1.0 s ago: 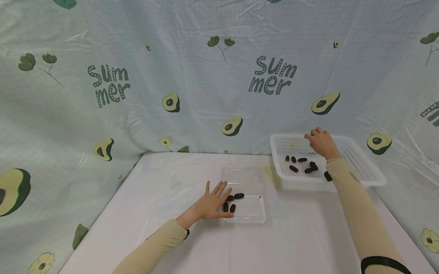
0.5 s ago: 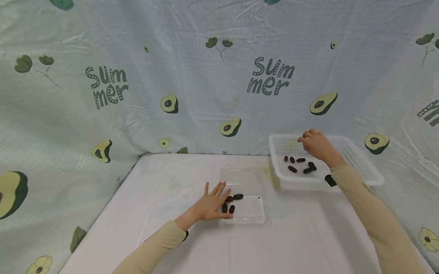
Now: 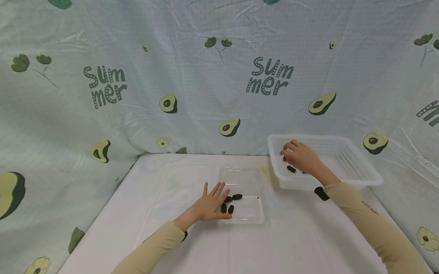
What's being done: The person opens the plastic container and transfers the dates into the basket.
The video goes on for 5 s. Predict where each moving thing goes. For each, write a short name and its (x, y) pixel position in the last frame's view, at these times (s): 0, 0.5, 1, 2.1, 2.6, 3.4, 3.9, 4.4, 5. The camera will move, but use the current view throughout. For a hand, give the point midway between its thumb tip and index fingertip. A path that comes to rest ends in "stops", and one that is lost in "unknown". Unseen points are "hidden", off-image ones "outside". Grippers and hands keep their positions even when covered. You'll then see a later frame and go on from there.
dark brown date: (237, 196) (237, 196) (237, 196) (236, 197) (237, 198) (242, 197) (255, 186) (281, 167) (306, 145)
right hand: (281, 156) (260, 176) (242, 197) (234, 199) (234, 201) (237, 201) (250, 190) (275, 171) (300, 143)

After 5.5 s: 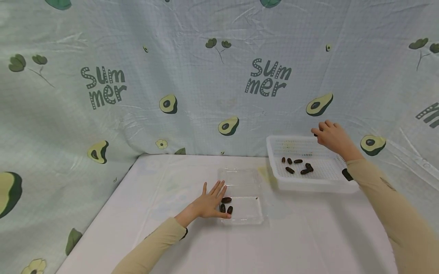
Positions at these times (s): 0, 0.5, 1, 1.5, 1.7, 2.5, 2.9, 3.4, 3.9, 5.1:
dark brown date: (316, 135) (318, 137) (311, 142) (308, 147) (299, 165) stops
right hand: (313, 135) (315, 137) (309, 142) (306, 146) (307, 146) (293, 148) (281, 160) (260, 181) (238, 201) (230, 214)

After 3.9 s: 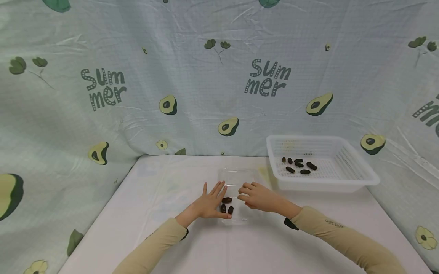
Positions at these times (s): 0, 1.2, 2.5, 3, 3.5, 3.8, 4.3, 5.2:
dark brown date: (230, 210) (233, 212) (245, 203) (268, 186) (289, 162) (297, 153) (304, 141) (309, 142)
right hand: (239, 201) (231, 213) (243, 203) (267, 185) (286, 163) (292, 152) (302, 141) (306, 141)

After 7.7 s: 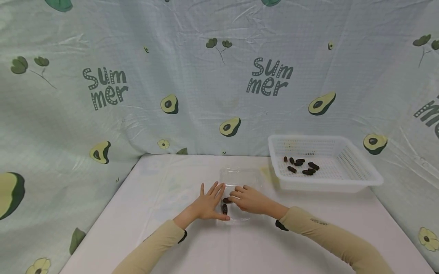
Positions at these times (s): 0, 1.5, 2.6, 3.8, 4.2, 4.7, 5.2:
reddish brown date: (228, 200) (234, 202) (285, 165) (312, 142) (313, 142) (306, 166) (306, 166)
right hand: (231, 202) (232, 205) (282, 165) (311, 144) (312, 143) (308, 142) (292, 151)

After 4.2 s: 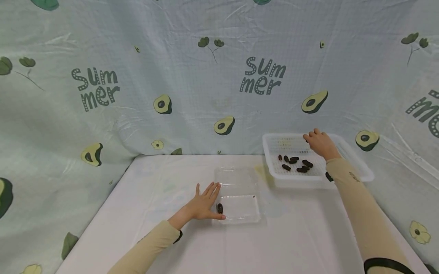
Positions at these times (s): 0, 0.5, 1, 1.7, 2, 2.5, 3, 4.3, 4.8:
reddish brown date: (307, 141) (300, 165) stops
dark brown date: (220, 209) (220, 209) (220, 209) (220, 209) (220, 209) (220, 209) (219, 209) (228, 210) (243, 202)
right hand: (306, 141) (302, 141) (286, 150) (254, 176) (240, 192) (224, 209) (218, 213) (226, 209) (239, 201)

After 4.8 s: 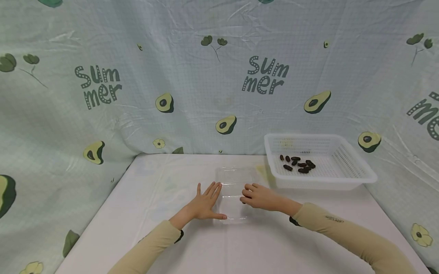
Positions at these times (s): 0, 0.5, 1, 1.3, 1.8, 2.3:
dark brown date: (244, 202) (269, 176) (296, 154) (305, 145) (308, 139) (309, 139)
right hand: (241, 201) (268, 176) (295, 154) (304, 146) (308, 139) (309, 139)

